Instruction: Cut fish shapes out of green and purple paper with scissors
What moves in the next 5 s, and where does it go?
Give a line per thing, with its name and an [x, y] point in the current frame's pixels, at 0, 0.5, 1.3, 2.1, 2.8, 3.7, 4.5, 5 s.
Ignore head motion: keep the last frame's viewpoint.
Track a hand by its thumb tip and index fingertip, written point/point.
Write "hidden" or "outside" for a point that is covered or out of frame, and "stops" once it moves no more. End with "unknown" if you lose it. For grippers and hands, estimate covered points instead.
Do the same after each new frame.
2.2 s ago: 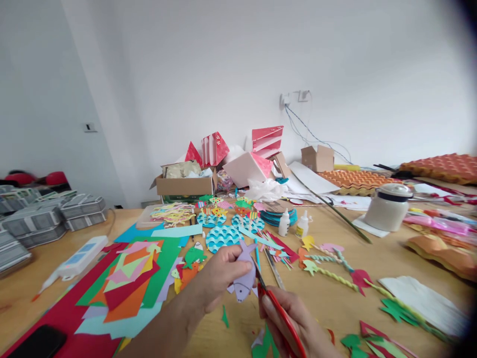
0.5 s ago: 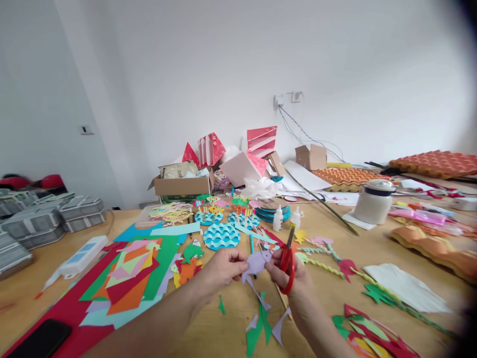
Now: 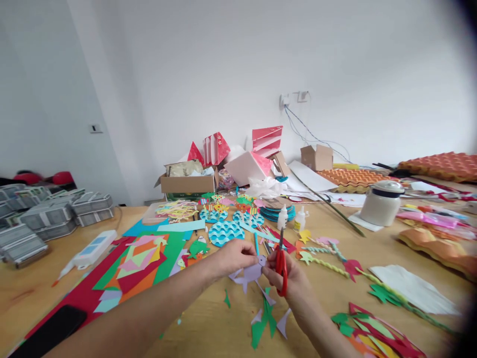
red-handled scissors: [281, 263] [287, 259] [283, 260] [284, 259] [292, 254] [310, 252] [298, 271] [310, 259]
purple paper fish cutout: [250, 272] [217, 243] hidden [196, 260] stops
green and purple paper scraps: [265, 318] [265, 318] [265, 318] [265, 318] [295, 335] hidden [345, 323] [345, 323]
small green paper sliver: [227, 298] [227, 298] [227, 298] [227, 298] [227, 298] [227, 298] [237, 309] hidden
left hand: [258, 261]/[255, 265] [223, 236]/[223, 240] [233, 263]/[232, 255] [254, 280]/[264, 280] [284, 339]/[285, 338] unknown
right hand: [261, 266]/[270, 263] [266, 260]/[273, 257] [264, 263]/[272, 261] [278, 264]/[281, 265] [284, 254]/[285, 254] [297, 255]/[302, 257] [289, 274]/[295, 281] [301, 266]/[306, 267]

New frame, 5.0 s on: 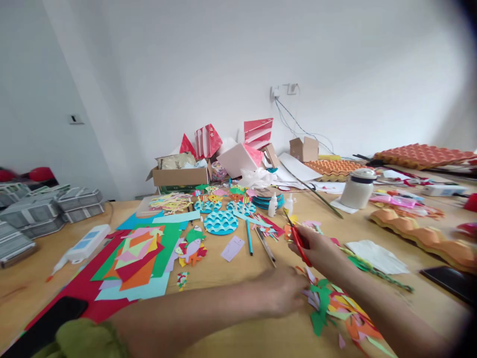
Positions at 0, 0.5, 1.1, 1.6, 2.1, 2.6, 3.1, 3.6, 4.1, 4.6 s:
red-handled scissors: [297, 239] [259, 239] [256, 235] [266, 250] [274, 240] [261, 234] [271, 233] [275, 239] [254, 254] [258, 253]
purple paper rectangle with fish outline: [233, 248] [239, 246] [235, 242] [247, 245] [253, 237] [234, 228] [231, 235] [236, 231] [218, 221] [224, 220]
left hand: [299, 298]/[304, 288] [238, 255]/[238, 247] [234, 246]/[233, 239] [242, 236]/[251, 239] [225, 221]/[234, 219] [240, 231]/[239, 231] [244, 242]/[240, 252] [251, 238]/[244, 247] [235, 222]/[240, 232] [241, 222]/[246, 227]
right hand: [289, 245]/[293, 246] [259, 243]/[259, 238] [253, 237]/[254, 233] [256, 235]/[255, 250] [254, 244]/[261, 239] [243, 237]/[250, 233] [250, 236]/[256, 233] [252, 238]/[258, 234] [246, 252]/[246, 269] [249, 250]/[248, 269]

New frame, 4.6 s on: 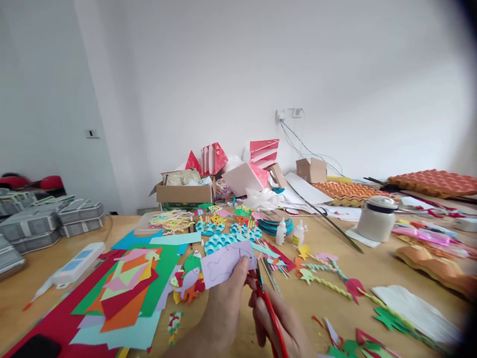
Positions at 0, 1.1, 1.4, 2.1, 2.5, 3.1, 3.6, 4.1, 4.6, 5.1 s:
left hand: [247, 257]/[252, 263] [246, 258]/[247, 268] [245, 260]/[247, 271] [244, 260]/[248, 272] [243, 260]/[246, 272] [244, 261]/[247, 273] stops

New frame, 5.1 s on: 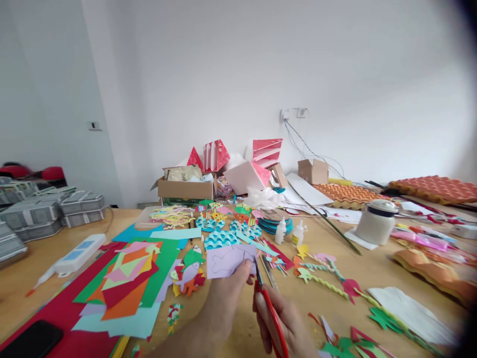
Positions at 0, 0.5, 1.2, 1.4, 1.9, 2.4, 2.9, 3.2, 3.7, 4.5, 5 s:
purple paper rectangle with fish outline: [230, 261] [230, 260] [229, 256] [229, 255] [231, 259] [232, 260] [232, 255] [231, 253] stops
left hand: [249, 260]/[250, 271] [248, 259]/[250, 269] [248, 257]/[251, 263] [247, 257]/[252, 265] [251, 258]/[254, 265] [251, 259]/[256, 264] [250, 260]/[254, 269] [250, 260]/[255, 267] [249, 260]/[253, 261] [251, 262]/[255, 265] [250, 262]/[254, 267]

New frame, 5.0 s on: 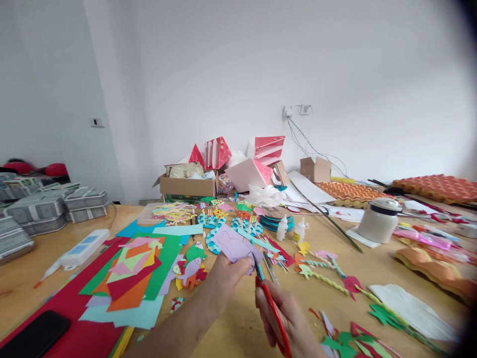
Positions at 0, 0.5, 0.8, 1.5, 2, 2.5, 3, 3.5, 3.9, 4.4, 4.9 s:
left hand: [252, 258]/[256, 262] [249, 255]/[253, 253] [249, 257]/[253, 254] [250, 257]/[253, 254] [250, 259]/[251, 257] [251, 260]/[251, 256] [249, 261]/[250, 257] [248, 257]/[249, 252] [247, 258]/[249, 254] [245, 254]/[247, 250] [251, 255]/[246, 262]

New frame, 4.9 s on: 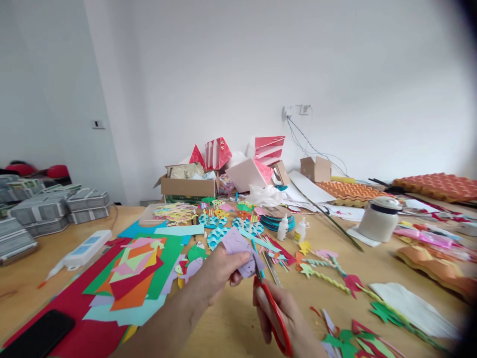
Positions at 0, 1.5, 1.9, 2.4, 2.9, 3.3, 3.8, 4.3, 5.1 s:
red-handled scissors: [265, 290] [267, 294] [268, 294] [272, 296] stops
purple paper rectangle with fish outline: [240, 252] [243, 257] [244, 257] [245, 258] [245, 259] [245, 259] [245, 259] [245, 261] [247, 262]
left hand: [252, 253]/[248, 261] [254, 261]/[251, 268] [255, 260]/[253, 266] [257, 259]/[254, 267] [258, 259]/[260, 257] [258, 259]/[259, 257] [259, 257]/[259, 253] [257, 256]/[253, 265] [257, 256]/[256, 266]

